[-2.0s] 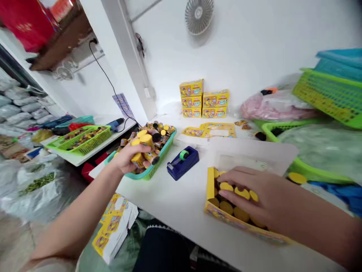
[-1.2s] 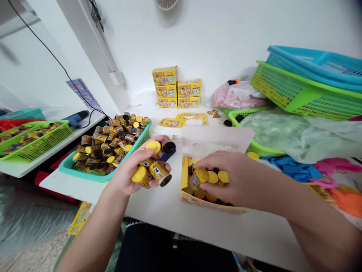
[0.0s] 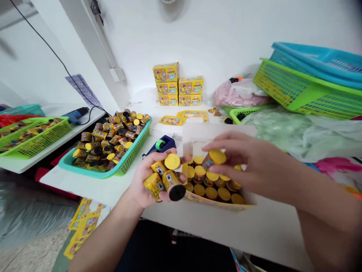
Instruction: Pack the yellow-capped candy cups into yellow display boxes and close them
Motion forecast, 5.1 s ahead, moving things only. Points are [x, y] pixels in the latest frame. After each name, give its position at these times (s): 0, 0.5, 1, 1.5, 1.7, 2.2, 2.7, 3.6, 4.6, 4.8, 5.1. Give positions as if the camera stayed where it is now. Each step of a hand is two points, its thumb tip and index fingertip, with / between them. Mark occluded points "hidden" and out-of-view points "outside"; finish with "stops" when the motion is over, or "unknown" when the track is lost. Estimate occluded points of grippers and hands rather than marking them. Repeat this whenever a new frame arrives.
yellow display box with window lid: [216, 185] [216, 185] [216, 185] [216, 185] [216, 185] [216, 185] [216, 185] [216, 185] [217, 178] [209, 171] [202, 169]
handful of yellow-capped candy cups: [163, 175] [158, 174] [167, 178] [159, 160] [159, 165] [178, 183] [195, 184] [223, 187] [218, 190] [208, 182] [205, 183]
yellow-capped candy cup: [173, 185] [169, 182] [181, 186] [218, 171] [207, 183] hidden hidden hidden hidden hidden hidden
left hand: [166, 155]/[173, 152] [160, 153]/[168, 148] [169, 152]/[178, 147] [159, 142]/[170, 143] [157, 144]/[169, 146] [183, 155]/[194, 163] [188, 141]/[204, 174] [236, 193]/[223, 171] [190, 201]/[185, 162] [185, 194]/[181, 161] [180, 193]/[180, 163]
right hand: [209, 167]/[199, 154] [197, 171]/[187, 175] [189, 175]/[181, 154] [214, 180]/[199, 164] [212, 190]/[206, 183] [196, 173]/[191, 146] [213, 178]/[191, 173] [243, 196]/[236, 187] [241, 208]/[250, 157] [234, 199]/[241, 161] [232, 206]/[230, 173]

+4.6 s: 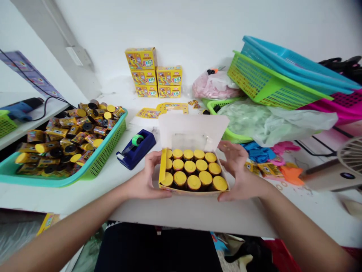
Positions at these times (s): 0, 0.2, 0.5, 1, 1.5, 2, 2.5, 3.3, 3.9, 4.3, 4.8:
yellow display box with window lid: [192, 171] [184, 164] [178, 162] [178, 167] [178, 165] [176, 164] [178, 163] [179, 164] [178, 164] [184, 166] [185, 168]
handful of yellow-capped candy cups: [194, 182] [185, 175] [183, 176] hidden hidden hidden hidden hidden hidden hidden hidden
left hand: [168, 196]/[162, 157] [163, 190]/[158, 156] [159, 189]/[158, 159] [157, 188]/[154, 171] [167, 182]/[168, 170] [166, 185]/[169, 176] [165, 179]/[171, 176] [166, 185]/[171, 178] [169, 182]/[174, 178] [133, 162]/[121, 143] [133, 160]/[124, 153]
right hand: [214, 195]/[222, 147] [209, 188]/[214, 152] [207, 194]/[206, 164] [209, 196]/[202, 173] [201, 188]/[198, 173] [209, 183]/[202, 174] [209, 181]/[204, 170] [209, 182]/[204, 175] [198, 185]/[202, 185] [199, 178]/[194, 176] [201, 179]/[195, 176]

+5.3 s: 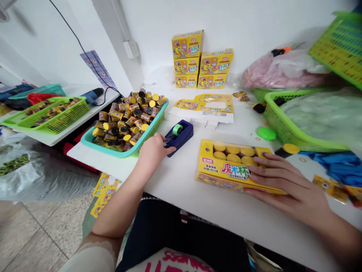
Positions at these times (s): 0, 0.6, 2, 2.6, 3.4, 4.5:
piece of clear tape: hidden hidden [163, 143] [162, 143] [229, 197] [241, 202]
left hand: [172, 148]/[163, 141] [167, 137]/[167, 143] [160, 145]/[163, 147] [161, 144]/[163, 147] [205, 205]/[219, 209] [244, 210]/[241, 214]
right hand: [251, 186]/[250, 176] [252, 185]/[249, 177] [252, 185]/[250, 177] [254, 184]/[251, 179] [254, 201]/[242, 194] [247, 204]/[247, 202]

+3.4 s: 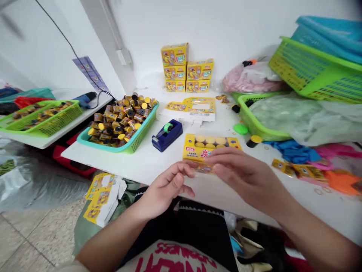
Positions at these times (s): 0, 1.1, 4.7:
yellow display box with window lid: [191, 108] [191, 108] [193, 88]
piece of clear tape: [199, 168] [212, 175] hidden
left hand: [182, 173]/[193, 177] [213, 181]/[213, 186] unknown
right hand: [215, 168]/[208, 165] [216, 176]/[214, 173] [193, 91]/[196, 87]

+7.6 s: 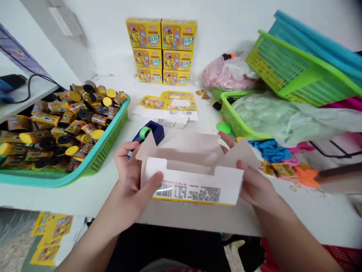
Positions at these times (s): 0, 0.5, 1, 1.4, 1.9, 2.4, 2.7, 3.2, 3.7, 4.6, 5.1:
yellow display box with window lid: [191, 172] [192, 168] [194, 166] [192, 177] [189, 183] [188, 182] [187, 182] [193, 188] [217, 172] [200, 171] [197, 172]
left hand: [163, 170]/[139, 147] [164, 171]/[169, 159] [193, 199]/[184, 173] [176, 198]/[173, 179] [170, 201]/[172, 187] [171, 200]/[168, 186] [172, 200]/[169, 187] [173, 211]/[170, 177] [168, 212]/[160, 148] [163, 212]/[165, 161] [166, 209]/[169, 167]
right hand: [237, 162]/[220, 135] [224, 170]/[229, 156] [208, 197]/[198, 167] [258, 137]/[232, 149] [200, 178]/[177, 157] [194, 176]/[176, 160] [192, 189]/[170, 169] [231, 171]/[207, 197] [247, 203]/[253, 150] [216, 201]/[215, 173] [210, 199]/[223, 164]

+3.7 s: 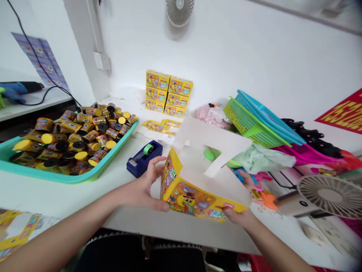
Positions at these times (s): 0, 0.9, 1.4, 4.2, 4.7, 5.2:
yellow display box with window lid: [204, 181] [191, 185] [188, 186] hidden hidden [186, 189]
handful of yellow-capped candy cups: hidden hidden hidden [94, 153] [94, 153] [77, 145]
left hand: [167, 211]/[166, 160] [158, 220]/[167, 171] [160, 219]/[169, 177] [101, 165]/[105, 151] [99, 160]/[102, 152] [81, 151]/[93, 142]
right hand: [223, 207]/[227, 170] [202, 217]/[202, 189] [197, 214]/[208, 182] unknown

